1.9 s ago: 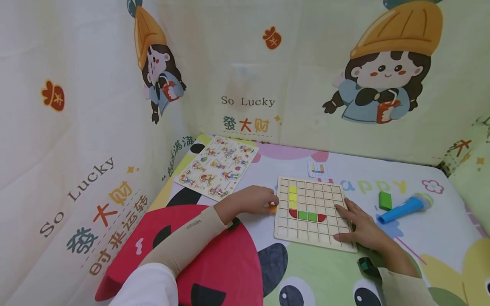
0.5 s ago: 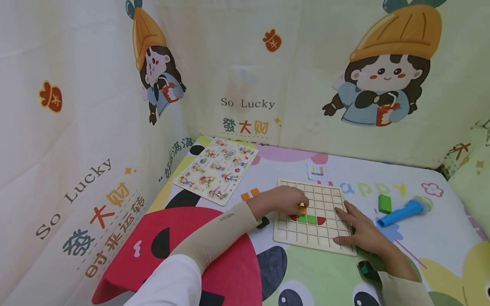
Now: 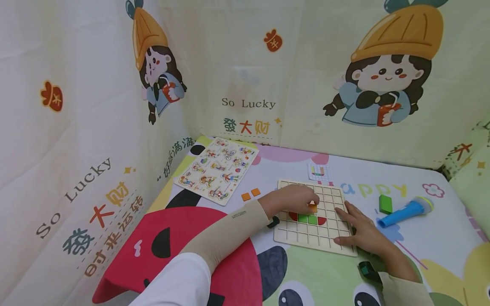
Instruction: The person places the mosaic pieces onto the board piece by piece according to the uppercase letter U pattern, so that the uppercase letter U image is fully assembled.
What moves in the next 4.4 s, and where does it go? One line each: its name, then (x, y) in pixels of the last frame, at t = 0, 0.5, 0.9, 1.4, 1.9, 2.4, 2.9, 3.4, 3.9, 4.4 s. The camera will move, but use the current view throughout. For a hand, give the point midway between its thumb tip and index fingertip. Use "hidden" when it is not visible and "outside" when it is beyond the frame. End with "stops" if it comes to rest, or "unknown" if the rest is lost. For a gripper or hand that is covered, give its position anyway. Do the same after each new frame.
orange square mosaic tile: (313, 208) (320, 209) (322, 211) stops
left hand: (317, 213) (323, 213) (327, 215) (327, 216) (326, 215) (312, 206) (295, 201) (279, 198) (263, 197) (250, 198)

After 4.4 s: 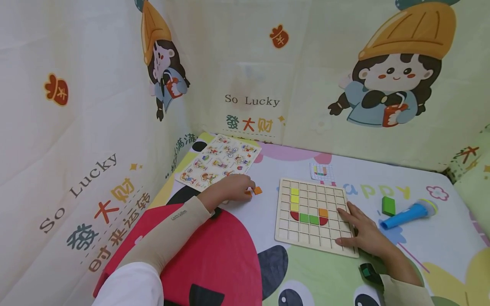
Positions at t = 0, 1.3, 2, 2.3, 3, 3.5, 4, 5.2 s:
orange square mosaic tile: hidden (248, 193) (247, 194) (249, 195) (262, 194) (273, 193) (287, 196) (314, 202)
left hand: (252, 196) (248, 195) (249, 196) (250, 197) (264, 197) (275, 197) (290, 199) (318, 206)

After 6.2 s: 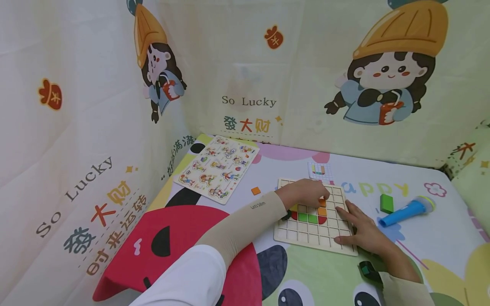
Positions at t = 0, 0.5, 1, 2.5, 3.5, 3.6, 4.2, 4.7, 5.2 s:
left hand: (325, 206) (325, 206) (311, 201) (269, 191) (262, 193) (262, 193) (257, 196) (254, 195) (259, 194)

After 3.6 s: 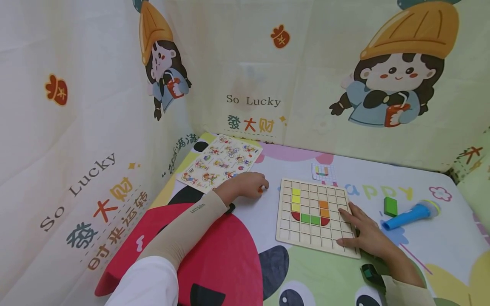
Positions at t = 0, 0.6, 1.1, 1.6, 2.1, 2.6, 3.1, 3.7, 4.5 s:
orange square mosaic tile: (260, 190) (257, 192) (257, 192) (260, 192) (270, 191) (283, 189) (296, 190) (304, 191) (319, 192)
left hand: (264, 193) (259, 196) (257, 194) (261, 194) (271, 192) (286, 191) (297, 192) (308, 194) (324, 197)

